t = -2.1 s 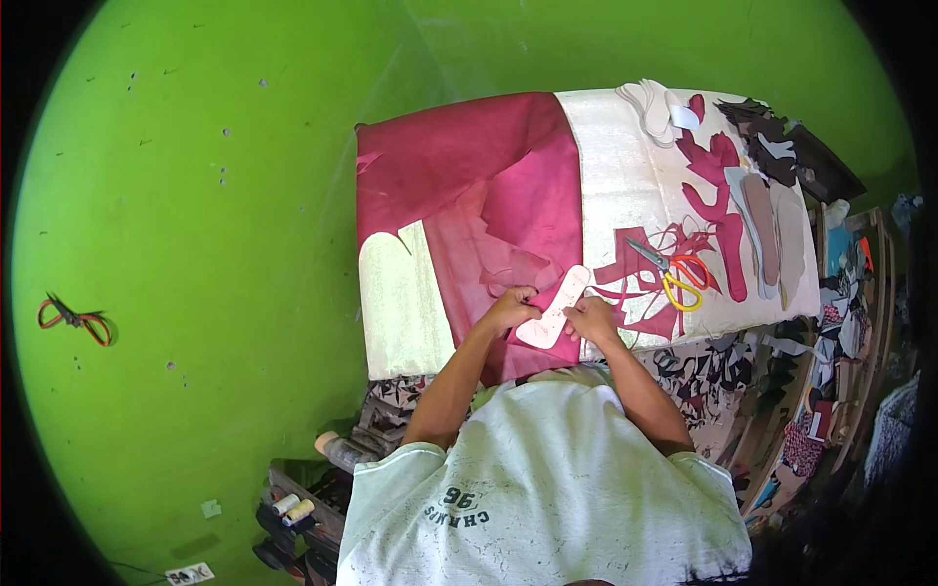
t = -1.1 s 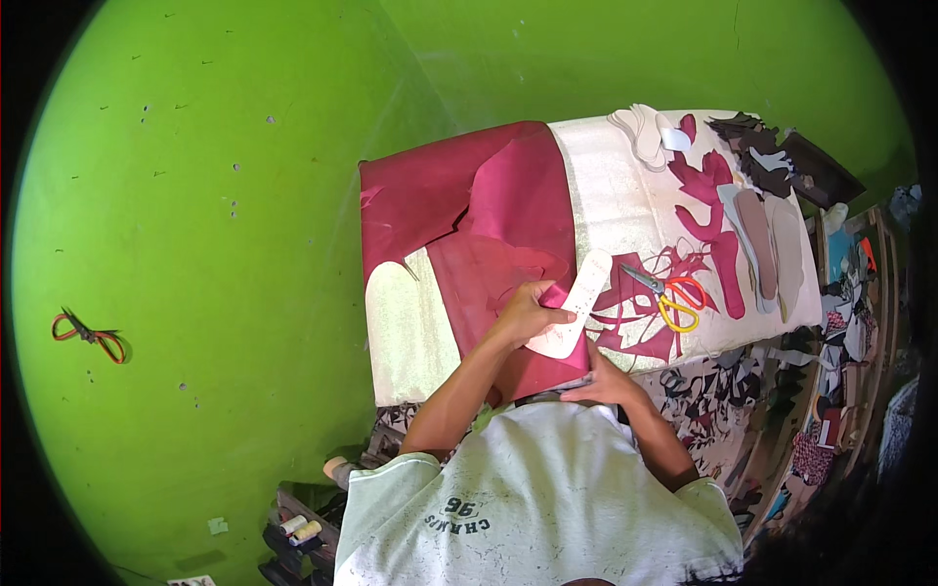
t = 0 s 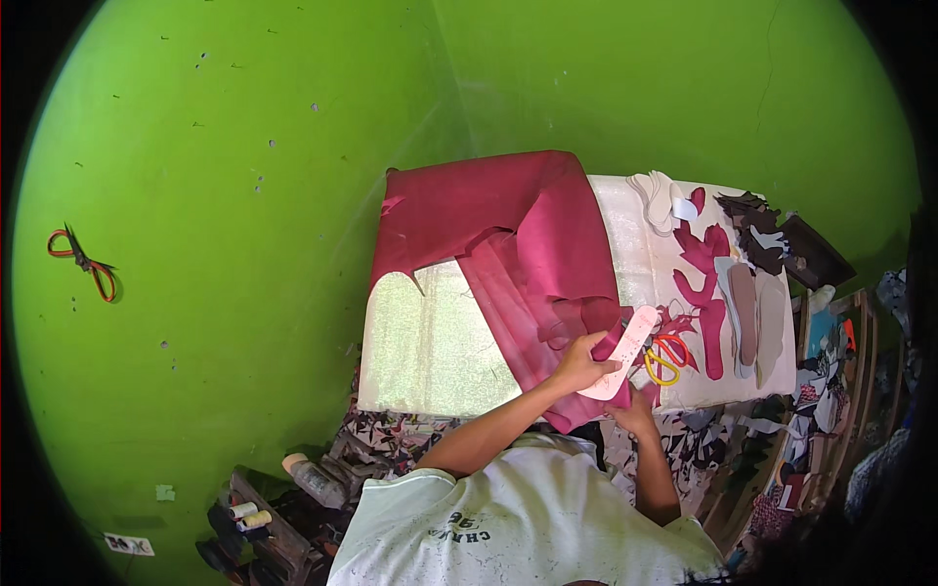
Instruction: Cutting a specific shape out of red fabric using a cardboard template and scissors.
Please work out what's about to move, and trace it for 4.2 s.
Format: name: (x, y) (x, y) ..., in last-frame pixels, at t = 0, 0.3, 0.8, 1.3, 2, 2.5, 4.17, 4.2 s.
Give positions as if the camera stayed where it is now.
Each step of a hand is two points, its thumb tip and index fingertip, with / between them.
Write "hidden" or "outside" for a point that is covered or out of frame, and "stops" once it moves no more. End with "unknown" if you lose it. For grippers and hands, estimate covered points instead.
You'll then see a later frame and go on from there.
beige cardboard template: (626, 353) (614, 353) (614, 356) (632, 353) (587, 279) (556, 278) stops
left hand: (619, 366)/(616, 343) (615, 363)/(612, 347) (610, 355)/(603, 348) (546, 281)/(536, 274) (540, 297)/(526, 301) (534, 294)/(526, 302) (543, 302)/(541, 290) (540, 302)/(538, 290)
right hand: (608, 402)/(616, 388) (611, 407)/(616, 400) (620, 387)/(634, 377) (630, 388)/(642, 375) (595, 310)/(592, 305) (562, 302)/(560, 302) (553, 326)/(551, 295) (551, 326)/(548, 294)

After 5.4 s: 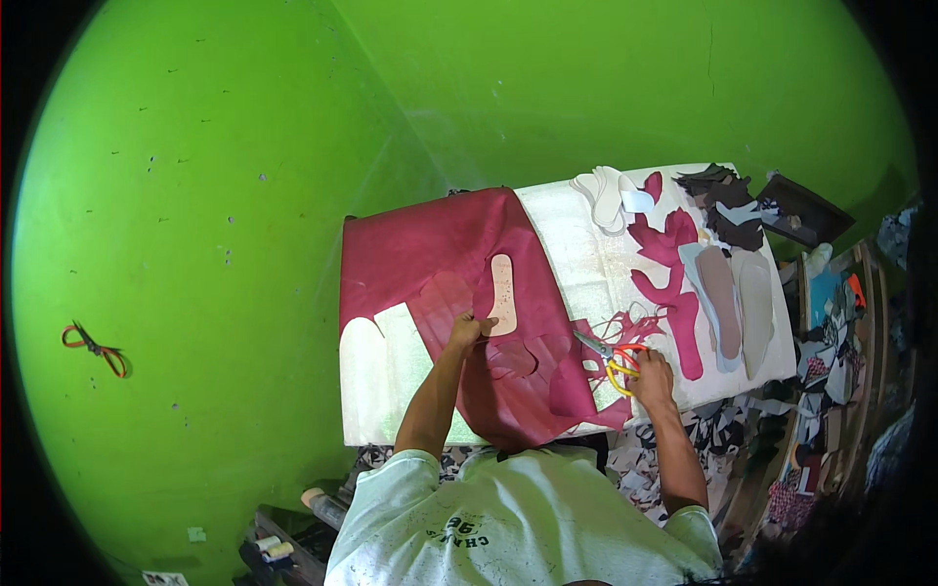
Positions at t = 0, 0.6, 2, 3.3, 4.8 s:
scissors with yellow and orange handles: (613, 356) (644, 362) (537, 400) (526, 382) (524, 375)
right hand: (637, 378)/(642, 357) (641, 390)/(647, 384) (543, 427)/(528, 420) (534, 383)/(512, 395) (536, 372)/(513, 392)

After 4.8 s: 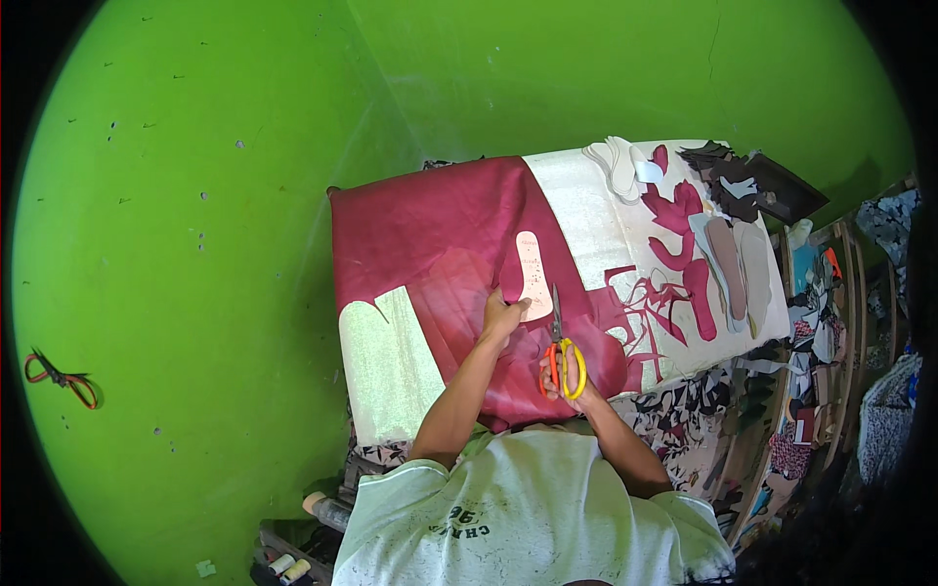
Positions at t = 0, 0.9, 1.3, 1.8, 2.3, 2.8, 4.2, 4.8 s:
scissors with yellow and orange handles: (560, 346) (560, 337) (561, 332) (556, 326) (553, 316) (552, 312) (553, 287) (556, 292)
right hand: (572, 342)/(545, 366) (569, 332)/(545, 360) (567, 329)/(549, 356) (564, 324)/(546, 349) (562, 312)/(542, 339) (558, 311)/(541, 336) (559, 281)/(541, 304) (563, 290)/(552, 316)

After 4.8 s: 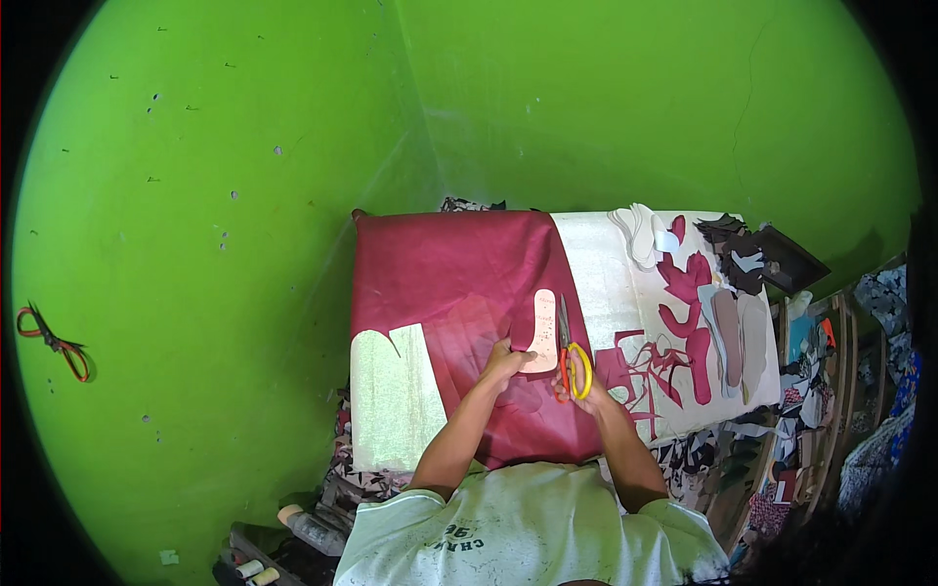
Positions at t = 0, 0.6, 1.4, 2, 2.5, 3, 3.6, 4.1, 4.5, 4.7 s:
beige cardboard template: (544, 331) (544, 330) (539, 334) (523, 335) (530, 339) (534, 339) (532, 341) (538, 340) (536, 348) (539, 349)
scissors with yellow and orange handles: (569, 349) (579, 335) (570, 334) (568, 364) (566, 341) (567, 333) (575, 325) (586, 307) (583, 297) (584, 296)
left hand: (536, 355)/(535, 344) (535, 355)/(536, 345) (543, 314)/(539, 312) (528, 318)/(527, 314) (535, 322)/(534, 318) (538, 322)/(537, 317) (538, 325)/(536, 320) (542, 320)/(542, 316) (542, 329)/(540, 321) (541, 330)/(541, 322)
right hand: (575, 347)/(561, 370) (553, 348)/(569, 350) (549, 352)/(562, 353) (580, 365)/(557, 391) (573, 341)/(556, 368) (574, 334)/(559, 360) (582, 325)/(574, 353) (597, 300)/(593, 334) (589, 280)/(590, 314) (591, 278)/(593, 312)

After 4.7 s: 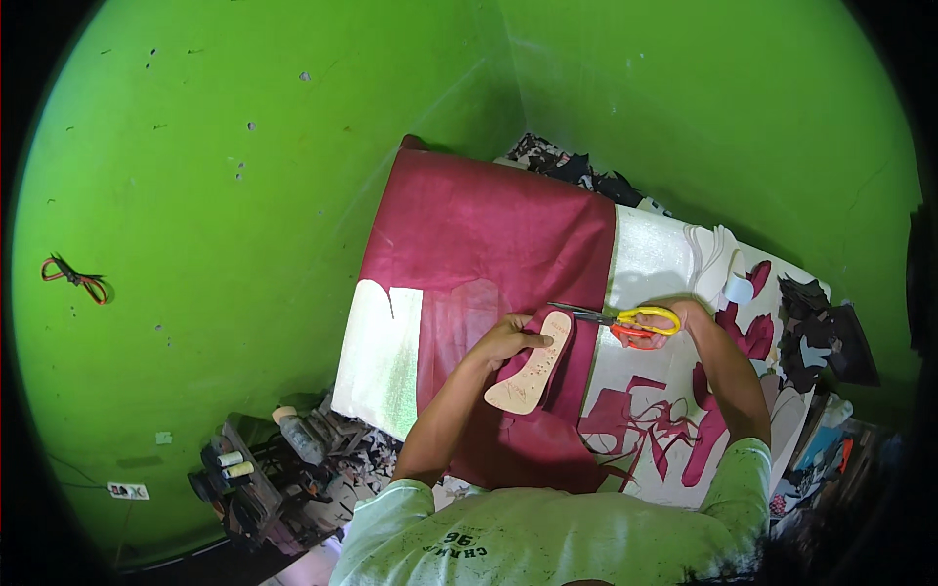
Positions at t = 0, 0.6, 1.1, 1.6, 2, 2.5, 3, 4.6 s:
scissors with yellow and orange handles: (616, 321) (607, 319) (601, 321) (630, 349) (655, 382) (638, 399) (633, 423) (628, 364)
right hand: (631, 305)/(620, 341) (637, 317)/(619, 347) (627, 322)/(611, 344) (643, 358)/(639, 367) (644, 402)/(647, 396) (629, 418)/(640, 410) (617, 439)/(628, 425) (634, 371)/(628, 380)

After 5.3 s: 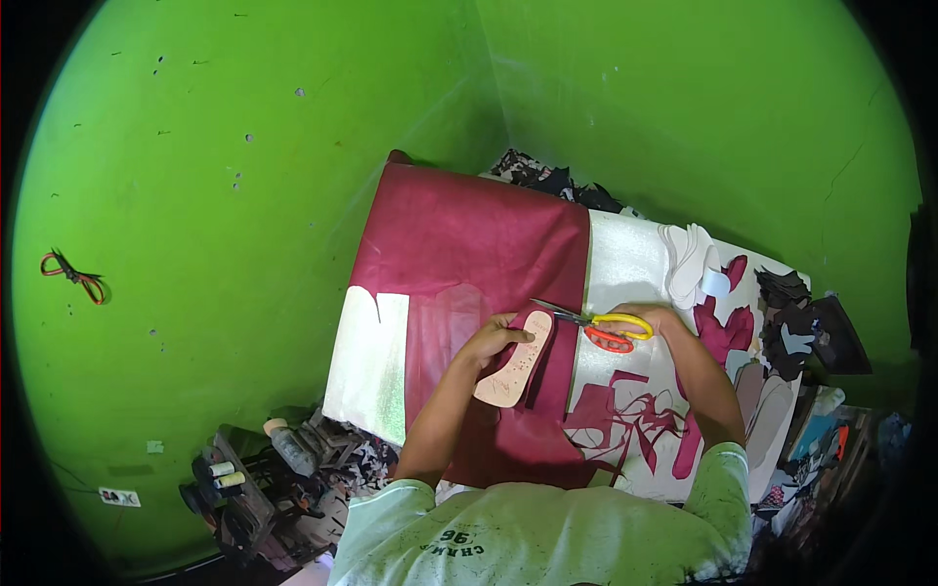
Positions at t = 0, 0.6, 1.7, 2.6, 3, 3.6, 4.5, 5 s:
beige cardboard template: (522, 360) (521, 362) (517, 365) (521, 372) (520, 373) (518, 354) (515, 372) (470, 449)
scissors with yellow and orange handles: (591, 322) (585, 321) (576, 317) (568, 315) (562, 316) (588, 324) (608, 365) (523, 391)
small red fabric cutout: hidden hidden hidden hidden hidden (534, 347) (511, 399) (477, 470)
left hand: (533, 338)/(540, 326) (531, 342)/(537, 332) (528, 345)/(532, 334) (533, 353)/(539, 340) (532, 353)/(538, 341) (514, 327)/(515, 319) (482, 372)/(471, 347) (458, 470)/(489, 431)
right hand: (596, 323)/(596, 338) (594, 328)/(596, 341) (582, 321)/(583, 335) (574, 320)/(582, 332) (576, 327)/(575, 331) (580, 350)/(573, 338) (573, 389)/(588, 376) (514, 437)/(523, 413)

